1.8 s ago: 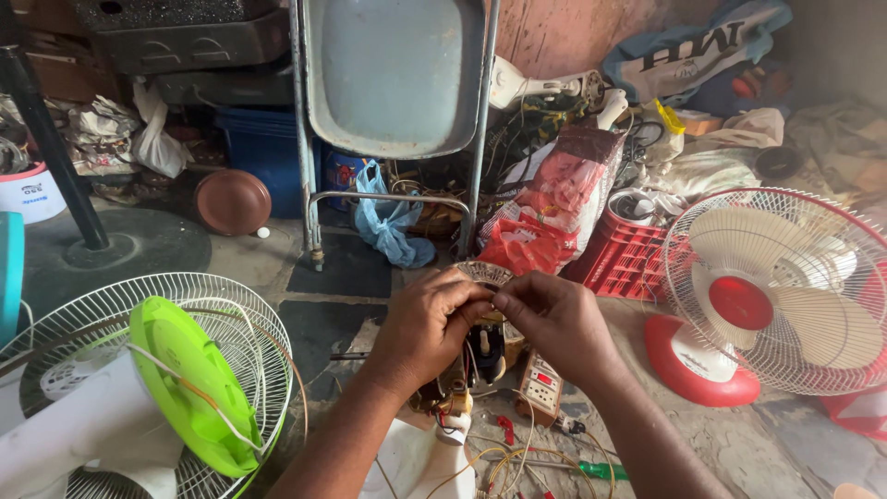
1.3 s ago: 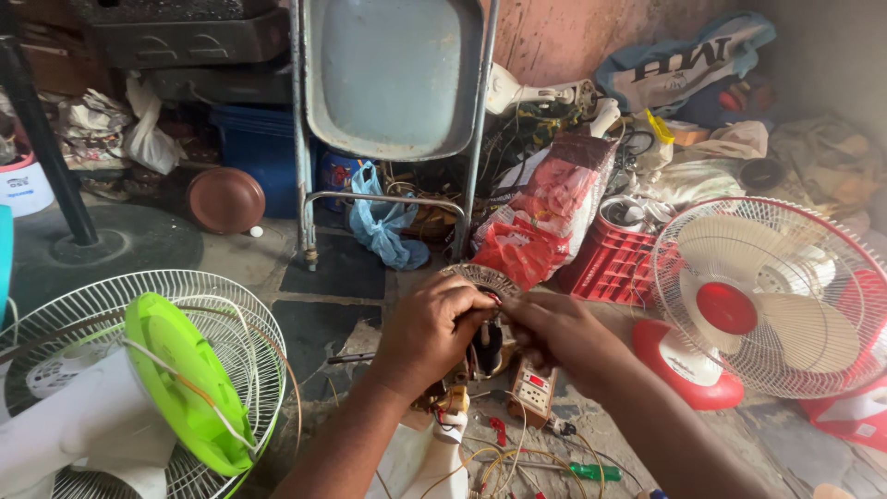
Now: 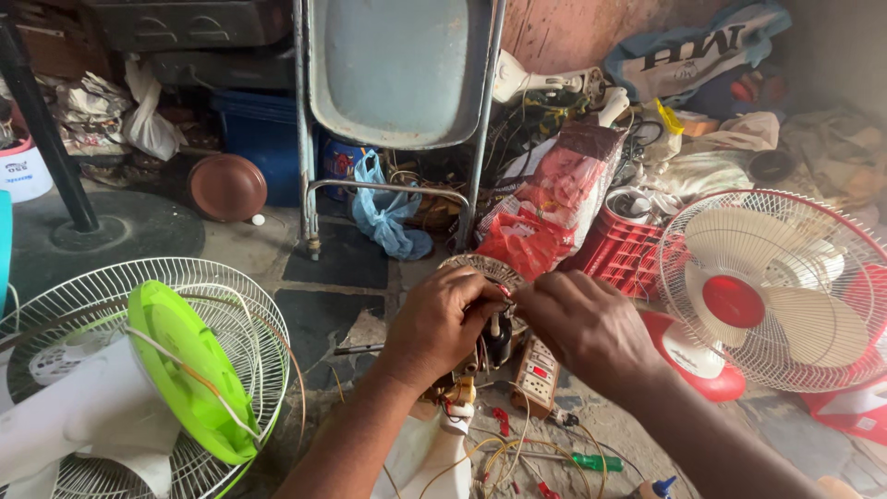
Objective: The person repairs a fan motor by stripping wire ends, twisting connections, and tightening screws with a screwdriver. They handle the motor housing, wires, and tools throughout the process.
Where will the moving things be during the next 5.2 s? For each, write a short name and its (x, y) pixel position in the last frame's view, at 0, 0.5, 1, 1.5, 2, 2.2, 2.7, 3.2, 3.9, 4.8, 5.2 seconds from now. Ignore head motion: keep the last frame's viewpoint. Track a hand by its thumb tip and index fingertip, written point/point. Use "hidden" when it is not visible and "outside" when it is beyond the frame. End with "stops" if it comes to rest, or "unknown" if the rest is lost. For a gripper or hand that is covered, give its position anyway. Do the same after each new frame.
metal fan motor: (480, 344) (477, 343) (477, 341) (469, 349) (473, 342) (469, 343) (465, 341) (451, 344) (412, 362) (411, 364) (405, 365)
thin coloured motor lead wires: (507, 295) (508, 294) (502, 291) (489, 288) (492, 284) (489, 286) (485, 280) (481, 295) (427, 310) stops
left hand: (500, 303)/(496, 294) (497, 304)/(494, 297) (492, 302)/(489, 294) (483, 297)/(479, 288) (483, 287)/(482, 276) (485, 285)/(483, 276) (470, 276)/(472, 267) (468, 293)/(468, 288) (416, 308)/(441, 293) (423, 317)/(435, 297) (425, 320)/(432, 299)
right hand: (525, 320)/(528, 295) (523, 320)/(527, 293) (512, 295)/(509, 300) (500, 297)/(499, 284) (498, 292)/(502, 275) (498, 290)/(501, 279) (508, 292)/(506, 285) (432, 440)/(442, 417) (467, 418)/(453, 423) (433, 430)/(429, 420) (473, 397)/(464, 393)

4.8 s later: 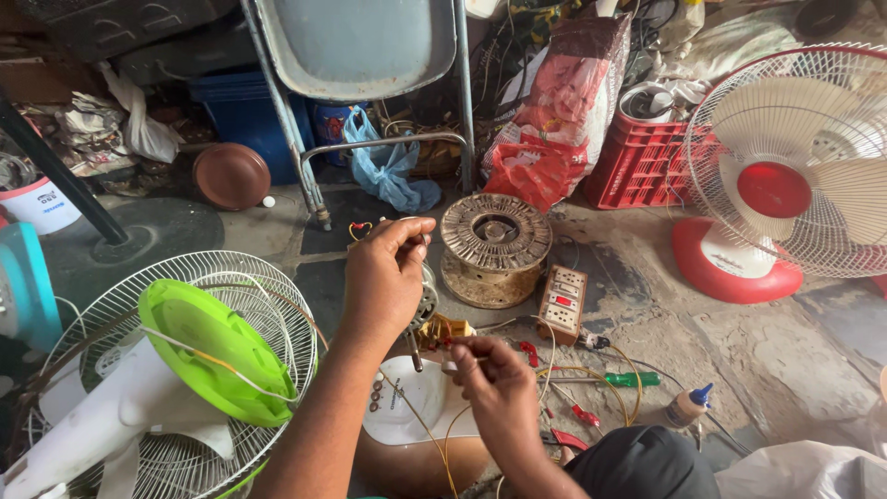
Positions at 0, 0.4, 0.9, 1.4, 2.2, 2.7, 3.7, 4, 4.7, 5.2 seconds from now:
thin coloured motor lead wires: (424, 241) (422, 241) (426, 241) (418, 239) (427, 240) (434, 248) (446, 245) (448, 246) stops
left hand: (424, 246)/(432, 225) (427, 249)/(429, 227) (430, 243)/(431, 234) (418, 240)/(421, 216) (429, 238)/(425, 234) (435, 250)/(431, 246) (450, 253)/(446, 246) (456, 251)/(450, 246) stops
right hand: (458, 352)/(455, 344) (494, 316)/(484, 314) (497, 325)/(487, 323) (492, 318)/(485, 312) (498, 308)/(493, 307) (497, 307)/(494, 303) (461, 340)/(468, 326) (507, 318)/(506, 315) (480, 362)/(475, 315) (465, 341)/(464, 328)

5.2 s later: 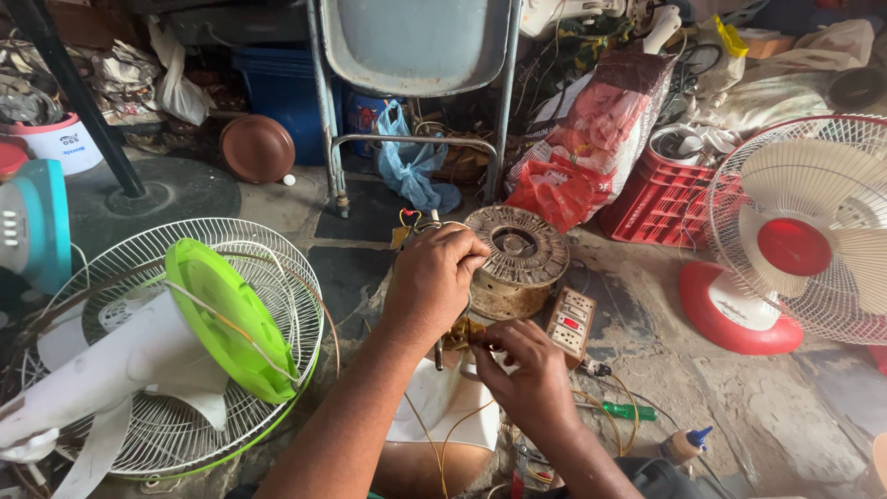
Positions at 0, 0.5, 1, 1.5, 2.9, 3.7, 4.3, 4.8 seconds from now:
metal fan motor: (443, 291) (440, 287) (439, 287) (438, 290) (442, 295) (444, 291) (457, 285) (478, 288)
thin coloured motor lead wires: (480, 252) (477, 249) (474, 251) (474, 253) (469, 252) (482, 274) (478, 251) (484, 262)
left hand: (483, 258)/(478, 252) (480, 258)/(477, 252) (475, 255)/(473, 248) (477, 257)/(473, 249) (470, 257)/(469, 250) (472, 261)/(472, 253) (469, 253)/(473, 250) (493, 263)/(484, 227)
right hand: (476, 351)/(476, 338) (564, 393)/(568, 362) (497, 386)/(503, 338) (512, 376)/(515, 360) (489, 367)/(491, 353) (504, 292)/(508, 271) (481, 309)/(475, 266) (478, 330)/(484, 288)

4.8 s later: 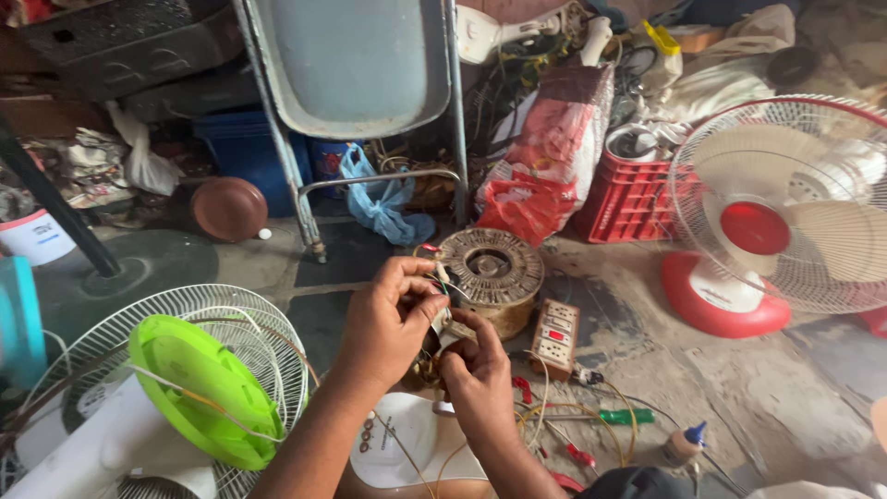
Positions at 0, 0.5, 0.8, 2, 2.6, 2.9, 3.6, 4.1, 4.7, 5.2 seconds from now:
metal fan motor: (437, 322) (427, 286) (437, 289) (426, 286) (423, 284) stops
thin coloured motor lead wires: (443, 294) (443, 298) (436, 300) (453, 335) (463, 333) (463, 335) (466, 327) (464, 328) stops
left hand: (447, 295)/(434, 263) (447, 302)/(434, 293) (449, 308)/(439, 278) (452, 328)/(458, 318) (454, 339)/(462, 315) (456, 344)/(461, 319) (452, 335)/(459, 317) stops

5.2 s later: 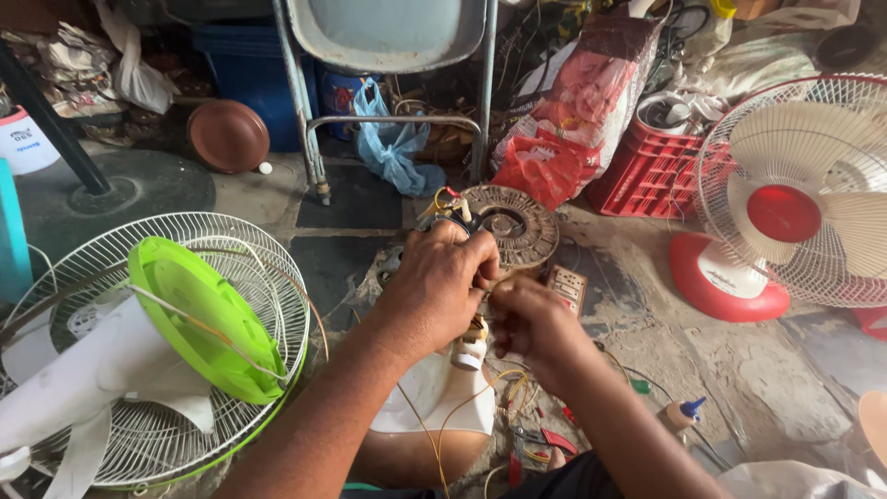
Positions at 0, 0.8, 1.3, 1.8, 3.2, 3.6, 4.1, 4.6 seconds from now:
metal fan motor: (446, 230) (449, 267) (438, 261) (430, 270) (461, 270) (458, 272) (464, 263) (464, 263)
thin coloured motor lead wires: (489, 288) (470, 280) (455, 279) (474, 291) (479, 270) (475, 275) (466, 269) (468, 272)
left hand: (479, 287)/(486, 273) (450, 268)/(477, 236) (437, 261)/(450, 202) (420, 285)/(413, 222) (415, 294)/(455, 230) (430, 305)/(453, 249) (448, 268)/(454, 238) (452, 284)/(454, 258)
right hand: (502, 299)/(505, 286) (484, 305)/(474, 295) (474, 297)/(472, 301) (493, 301)/(486, 307) (495, 290)/(489, 297) (479, 296)/(491, 280) (475, 291)/(475, 277) (471, 289)/(477, 269)

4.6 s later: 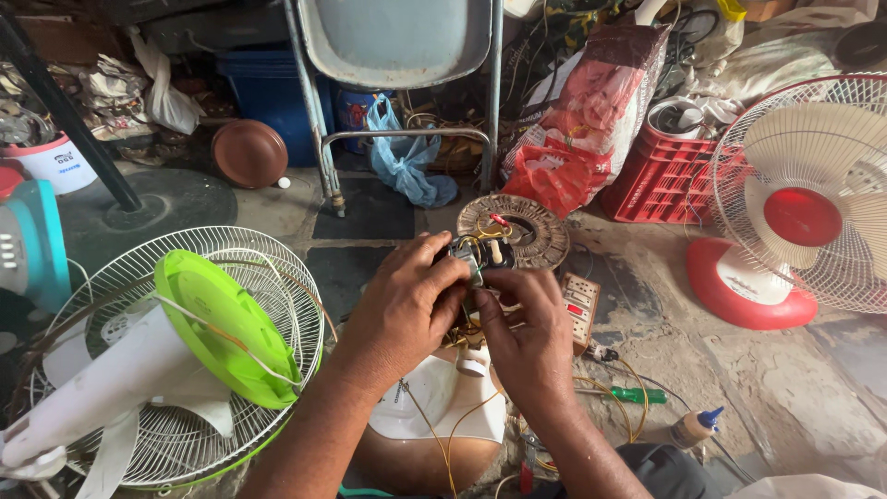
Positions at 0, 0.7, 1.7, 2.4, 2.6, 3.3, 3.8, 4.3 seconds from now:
metal fan motor: (471, 270) (466, 276) (467, 272) (464, 279) (463, 280) (465, 269) (461, 260) (455, 254)
thin coloured motor lead wires: (475, 279) (466, 286) (479, 305) (466, 303) (464, 306) (461, 308) (476, 315) (473, 307)
left hand: (460, 290)/(462, 266) (456, 284)/(449, 271) (465, 303)/(463, 294) (427, 264)/(432, 263) (426, 261)/(431, 262) (435, 263)/(436, 262) (469, 308)/(467, 299) (471, 301)/(469, 294)
right hand: (479, 296)/(484, 276) (499, 313)/(490, 285) (495, 314)/(487, 322) (485, 324)/(474, 323) (468, 343)/(478, 316) (473, 345)/(469, 334) (491, 332)/(495, 330) (479, 324)/(483, 313)

